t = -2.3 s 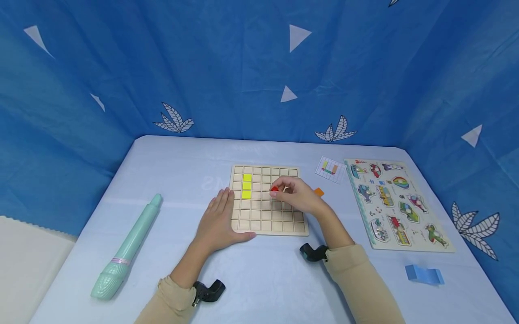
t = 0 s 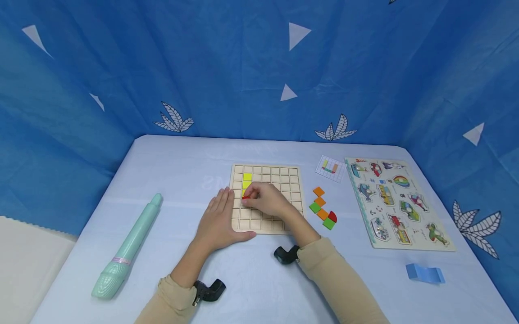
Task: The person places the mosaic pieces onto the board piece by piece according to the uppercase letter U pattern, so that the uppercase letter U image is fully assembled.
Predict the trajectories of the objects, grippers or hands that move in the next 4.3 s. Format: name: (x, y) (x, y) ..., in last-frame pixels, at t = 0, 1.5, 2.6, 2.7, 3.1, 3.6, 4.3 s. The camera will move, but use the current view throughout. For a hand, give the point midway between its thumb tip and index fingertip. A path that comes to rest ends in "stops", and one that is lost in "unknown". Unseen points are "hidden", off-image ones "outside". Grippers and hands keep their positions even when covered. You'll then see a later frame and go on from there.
right hand: (242, 202) (243, 204) (294, 199) (301, 201) (311, 208) (314, 209) (317, 208)

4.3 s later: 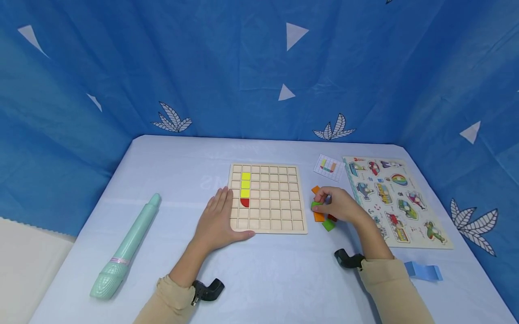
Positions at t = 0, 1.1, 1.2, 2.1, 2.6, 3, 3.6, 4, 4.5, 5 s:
green square mosaic piece: (315, 205) (290, 194) (286, 193) (259, 195) (256, 199) (257, 200) (256, 200) stops
right hand: (315, 207) (288, 190) (284, 190) (255, 194) (253, 197) (253, 198) (252, 201) (251, 202) stops

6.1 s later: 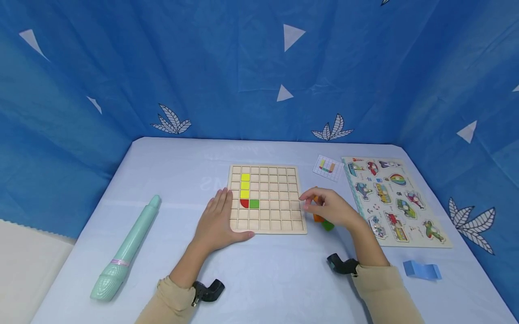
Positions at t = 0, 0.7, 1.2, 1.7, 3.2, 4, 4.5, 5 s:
green square mosaic piece: (328, 225) (328, 225) (328, 225) (329, 225) (320, 208) (285, 199) (270, 199) (266, 199)
right hand: (302, 205) (325, 222) (328, 226) (329, 228) (320, 208) (284, 199) (268, 200) (263, 200)

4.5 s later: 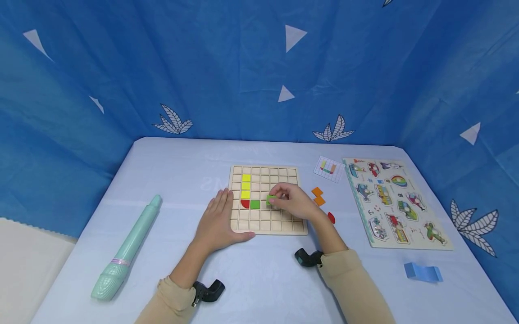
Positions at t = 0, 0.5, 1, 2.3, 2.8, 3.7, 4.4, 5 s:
right hand: (269, 200) (264, 200) (262, 203) (262, 205) (262, 205) (286, 200) (326, 212) (329, 219)

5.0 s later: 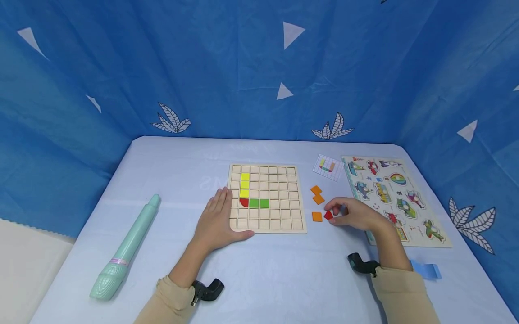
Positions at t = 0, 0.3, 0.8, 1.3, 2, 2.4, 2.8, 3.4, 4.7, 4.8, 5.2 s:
red quarter-circle mosaic piece: (328, 215) (329, 215) (329, 211) (322, 199) (304, 195) (288, 196) (277, 198) stops
right hand: (328, 218) (329, 218) (327, 216) (319, 203) (299, 200) (284, 201) (272, 203) stops

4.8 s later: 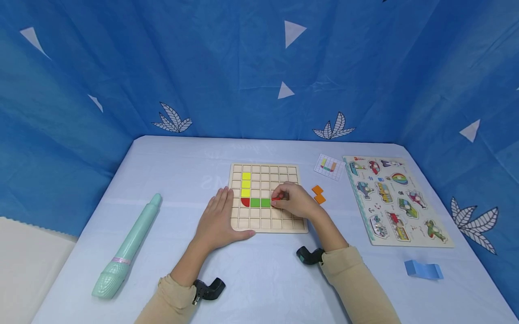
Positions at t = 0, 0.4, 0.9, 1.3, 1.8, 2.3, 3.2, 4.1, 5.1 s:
right hand: (272, 203) (272, 203) (271, 203) (271, 204) (271, 204) (283, 194) (322, 192) (321, 200) (318, 200)

